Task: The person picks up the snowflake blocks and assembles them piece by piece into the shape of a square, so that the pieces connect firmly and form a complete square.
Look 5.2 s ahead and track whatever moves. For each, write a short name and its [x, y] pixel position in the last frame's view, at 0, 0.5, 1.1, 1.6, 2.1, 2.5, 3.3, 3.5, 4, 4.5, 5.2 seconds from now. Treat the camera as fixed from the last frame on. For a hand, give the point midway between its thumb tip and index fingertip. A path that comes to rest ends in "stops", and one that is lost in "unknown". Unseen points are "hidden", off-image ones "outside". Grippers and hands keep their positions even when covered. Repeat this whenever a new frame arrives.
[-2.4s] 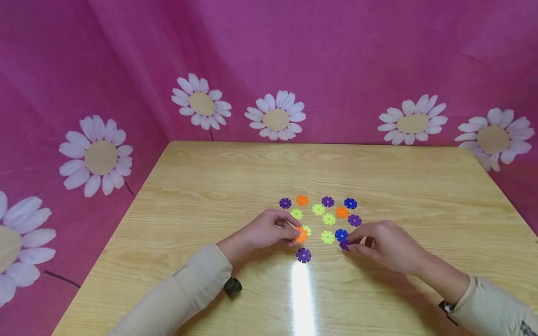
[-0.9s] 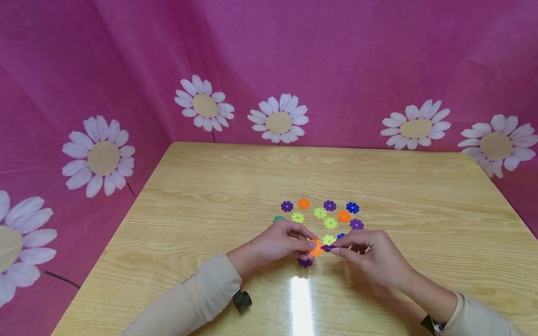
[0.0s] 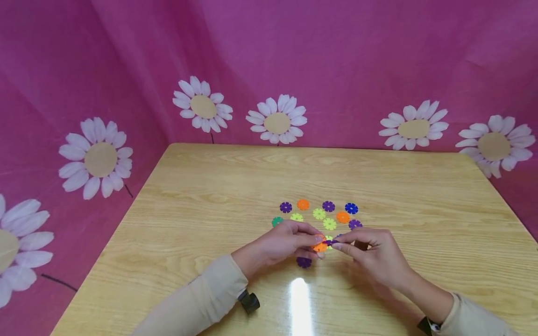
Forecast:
orange snowflake block: [320, 247] [312, 252] stops
purple snowflake block: [330, 243] [325, 249] [321, 245] [323, 249] [326, 248] [323, 247] stops
blue snowflake block: [341, 241] [341, 241] [341, 241] [342, 241] [343, 239] [343, 239] [343, 237] [341, 237] [339, 242] [335, 245] [332, 248]
left hand: [324, 236] [332, 243] [327, 242] [330, 245] [331, 245] [329, 244] stops
right hand: [336, 242] [328, 245] [336, 236] [339, 238] [340, 238] [340, 236] [343, 230] [343, 231] [343, 236] [340, 238] [336, 241]

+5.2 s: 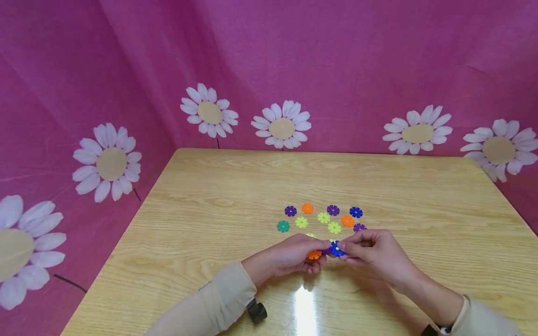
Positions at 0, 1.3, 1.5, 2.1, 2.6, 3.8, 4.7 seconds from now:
orange snowflake block: [314, 255] [310, 263] [307, 262] [304, 262] stops
purple snowflake block: [326, 251] [319, 255] [317, 254] [313, 255] stops
blue snowflake block: [337, 249] [331, 254] [328, 254] [325, 254] stops

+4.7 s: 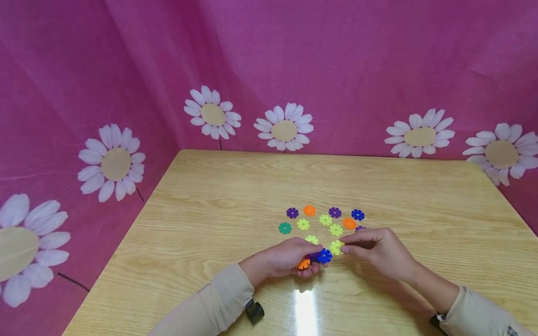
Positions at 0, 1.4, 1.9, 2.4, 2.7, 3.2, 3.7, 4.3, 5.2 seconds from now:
right hand: [343, 243] [341, 251] [341, 251] [342, 250] [341, 251] [338, 250] [346, 241] [357, 233] [360, 234]

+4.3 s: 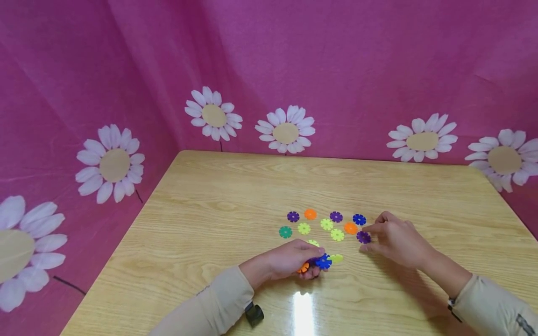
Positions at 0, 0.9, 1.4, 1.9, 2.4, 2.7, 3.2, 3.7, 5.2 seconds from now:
purple snowflake block: [363, 237] [363, 239] [361, 240] [359, 241] [360, 241] [358, 241] [351, 249] [348, 251] [346, 253]
right hand: [359, 238] [362, 239] [360, 238] [359, 239] [359, 235] [358, 236] [352, 243] [349, 244] [349, 248]

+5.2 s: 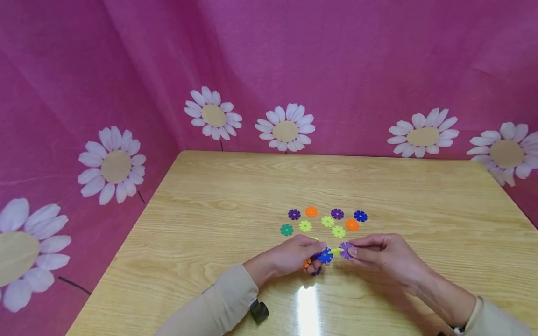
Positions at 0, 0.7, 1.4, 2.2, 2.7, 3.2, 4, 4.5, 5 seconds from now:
orange snowflake block: [307, 264] [306, 271] [301, 285] [300, 282] [298, 281] [299, 281] [297, 280] stops
purple snowflake block: [314, 259] [314, 262] [311, 274] [309, 273] [308, 272] [308, 272] [306, 270] stops
blue snowflake block: [324, 256] [325, 258] [321, 269] [318, 268] [317, 266] [318, 266] [314, 265] [313, 262] [312, 259]
yellow-green snowflake block: [335, 251] [334, 250] [327, 257] [324, 256] [323, 255] [323, 255] [320, 253] [318, 250] [316, 247]
purple snowflake block: [346, 250] [343, 246] [336, 254] [333, 251] [332, 250] [333, 250] [329, 248] [326, 245] [324, 241]
yellow-green snowflake block: [339, 231] [339, 231] [339, 231] [339, 231] [339, 231] [339, 231] [338, 232] [338, 237] [336, 243]
left hand: [325, 251] [332, 251] [338, 253] [335, 253] [333, 251] [334, 251] [331, 250] [327, 246] [326, 242]
right hand: [349, 245] [346, 238] [337, 241] [339, 228] [339, 229] [339, 229] [341, 231] [343, 235] [342, 240]

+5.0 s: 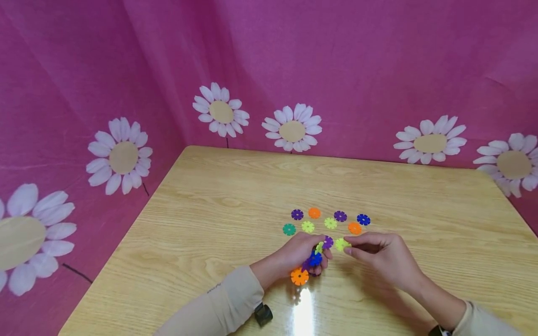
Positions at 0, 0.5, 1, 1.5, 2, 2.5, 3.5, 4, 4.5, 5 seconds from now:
orange snowflake block: [299, 276] [306, 278] [308, 282] [315, 283] [318, 289] [330, 298] [320, 295] stops
purple snowflake block: [307, 266] [313, 267] [314, 271] [318, 271] [321, 277] [328, 285] [321, 282] stops
blue snowflake block: [315, 259] [320, 260] [319, 262] [322, 261] [323, 266] [326, 272] [320, 270] stops
yellow-green snowflake block: [319, 248] [325, 248] [324, 250] [325, 248] [325, 252] [324, 259] [320, 258] stops
purple snowflake block: [328, 243] [332, 242] [331, 244] [330, 242] [328, 247] [326, 254] stops
yellow-green snowflake block: [341, 245] [341, 246] [338, 247] [337, 243] [335, 246] [334, 249] stops
left hand: [329, 244] [334, 244] [333, 246] [333, 244] [334, 246] stops
right hand: [346, 242] [346, 245] [343, 246] [342, 243] [340, 244] [338, 238] [352, 235] [354, 225] stops

